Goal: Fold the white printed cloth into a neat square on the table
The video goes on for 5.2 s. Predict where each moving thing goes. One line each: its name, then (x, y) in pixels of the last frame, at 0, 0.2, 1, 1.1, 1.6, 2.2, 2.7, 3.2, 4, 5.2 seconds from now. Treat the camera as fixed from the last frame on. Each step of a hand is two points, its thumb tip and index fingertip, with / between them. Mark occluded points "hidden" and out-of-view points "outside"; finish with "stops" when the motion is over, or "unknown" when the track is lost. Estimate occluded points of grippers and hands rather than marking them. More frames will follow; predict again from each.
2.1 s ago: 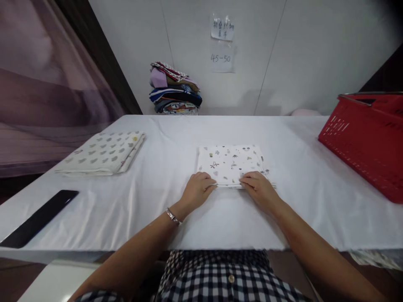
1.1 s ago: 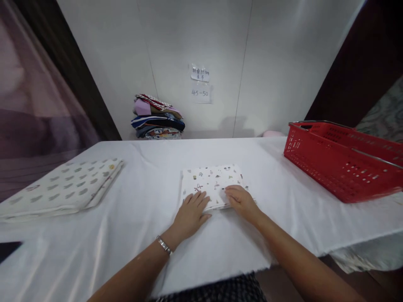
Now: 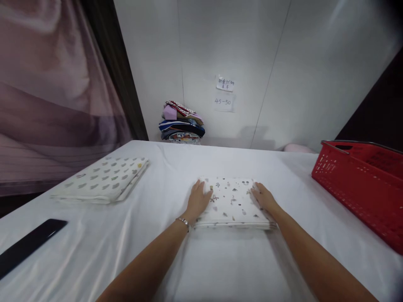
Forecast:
white cloth with small colorful prints: (232, 200) (232, 202) (225, 188) (222, 184) (224, 186) (231, 190) (230, 190) (230, 187) (227, 185) (227, 185)
left hand: (212, 191)/(205, 183) (209, 182)/(199, 178) (204, 169)/(193, 164) (204, 169)/(192, 166) (207, 184)/(197, 177) (197, 185)/(193, 175) (195, 180)/(200, 178) (214, 185)/(217, 177) (231, 215)/(234, 204) (228, 217)/(236, 206)
right hand: (251, 190)/(254, 183) (252, 190)/(259, 182) (247, 171)/(255, 168) (245, 170)/(253, 168) (250, 181)/(254, 178) (224, 203)/(223, 191) (215, 224)/(211, 207) (212, 224)/(212, 204) (267, 185)/(270, 191) (266, 191)/(269, 193)

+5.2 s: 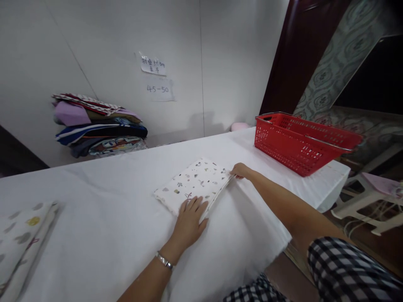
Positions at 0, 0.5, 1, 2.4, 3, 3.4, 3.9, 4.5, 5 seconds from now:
white cloth with small colorful prints: (193, 186) (193, 187) (193, 185) (198, 189) (201, 193) (200, 193) (213, 185) (218, 196) (214, 214)
left hand: (205, 219)/(209, 203) (204, 218)/(208, 203) (205, 216)/(207, 203) (187, 235)/(198, 214) (173, 236)/(191, 215) (177, 231)/(192, 214) (192, 192)/(191, 196) (165, 176)/(168, 175) (174, 199)/(165, 199)
right hand: (229, 175)/(232, 175) (229, 172)/(231, 173) (227, 171)/(231, 172) (227, 177)/(228, 176) (238, 186)/(231, 184) (243, 194)/(231, 186) (239, 197)/(232, 184) (260, 164)/(257, 143) (226, 178)/(222, 169)

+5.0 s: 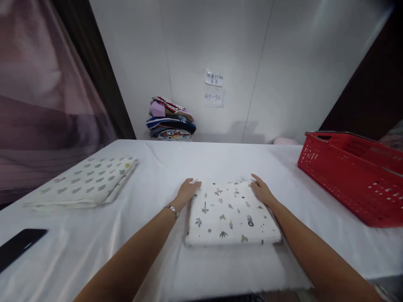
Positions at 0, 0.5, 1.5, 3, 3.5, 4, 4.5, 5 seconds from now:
left hand: (202, 183)/(195, 180) (203, 182)/(199, 177) (207, 183)/(208, 183) (205, 181)/(205, 184) (210, 184)/(211, 185) (208, 182)/(208, 184) (224, 197)/(223, 186) (223, 196)/(223, 184)
right hand: (252, 183)/(251, 175) (251, 184)/(249, 178) (252, 184)/(251, 185) (248, 182)/(245, 180) (240, 184)/(239, 186) (239, 182)/(238, 184) (238, 184)/(235, 182) (231, 196)/(233, 184)

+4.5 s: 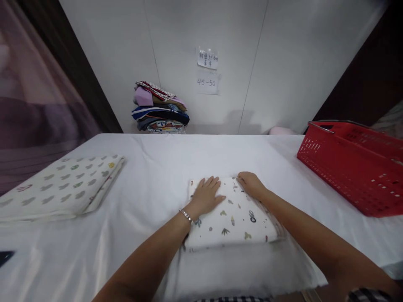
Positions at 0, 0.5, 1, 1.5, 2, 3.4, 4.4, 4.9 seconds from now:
white cloth with small colorful prints: (229, 211) (226, 211) (231, 207) (228, 208) (228, 209) (229, 208) (241, 200) (241, 200)
left hand: (225, 197)/(223, 184) (224, 196)/(222, 182) (219, 189)/(216, 178) (201, 188)/(197, 177) (202, 188)/(197, 179) (198, 191)/(188, 183) (196, 195)/(196, 195) (195, 193)/(195, 194)
right hand: (239, 181)/(236, 178) (232, 196)/(233, 181) (261, 183)/(258, 179) (252, 179)/(253, 180) (254, 176)/(254, 179) (262, 207)/(264, 191) (209, 213)/(205, 209) (211, 215)/(205, 209)

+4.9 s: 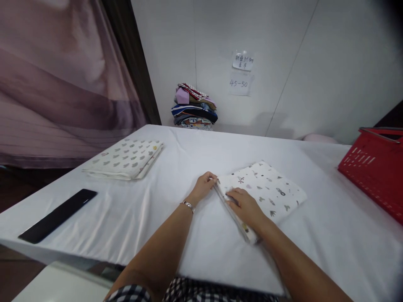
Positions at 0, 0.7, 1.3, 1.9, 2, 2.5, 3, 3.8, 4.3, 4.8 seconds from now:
white cloth with small colorful prints: (260, 195) (259, 195) (256, 196) (254, 198) (253, 198) (253, 199) (254, 200) (255, 199) (253, 196) (253, 195)
left hand: (217, 180)/(216, 181) (219, 180)/(220, 175) (219, 177)/(222, 176) (234, 191)/(235, 182) (234, 191)/(234, 182) (234, 191)/(234, 182) (233, 191)/(234, 182) (233, 190)/(234, 182) (234, 190)/(234, 181) (224, 178)/(225, 175)
right hand: (229, 201)/(224, 196) (231, 198)/(226, 194) (233, 180)/(234, 170) (251, 170)/(252, 162) (253, 167)/(253, 161) (262, 163)/(262, 164) (262, 161)/(262, 163) (251, 170)/(254, 164) (260, 169)/(263, 162) (285, 193)/(296, 184)

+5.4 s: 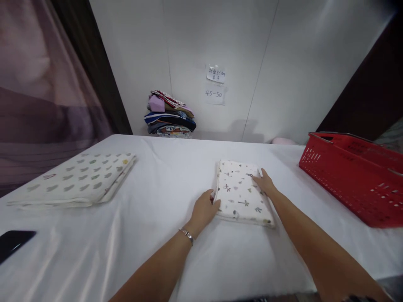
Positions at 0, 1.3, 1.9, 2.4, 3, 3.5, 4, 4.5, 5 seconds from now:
left hand: (218, 201)/(214, 191) (230, 224)/(232, 222) (232, 222)/(233, 223) (229, 222)/(233, 227) (230, 226)/(230, 230) (227, 225)/(228, 232) (225, 221)/(228, 227) (227, 202)/(226, 208) (228, 203)/(228, 208)
right hand: (253, 177)/(262, 169) (239, 223)/(234, 214) (240, 222)/(235, 216) (237, 218)/(237, 222) (237, 218)/(234, 224) (232, 212)/(236, 217) (235, 211)/(238, 218) (236, 211)/(238, 218) (232, 211)/(235, 213)

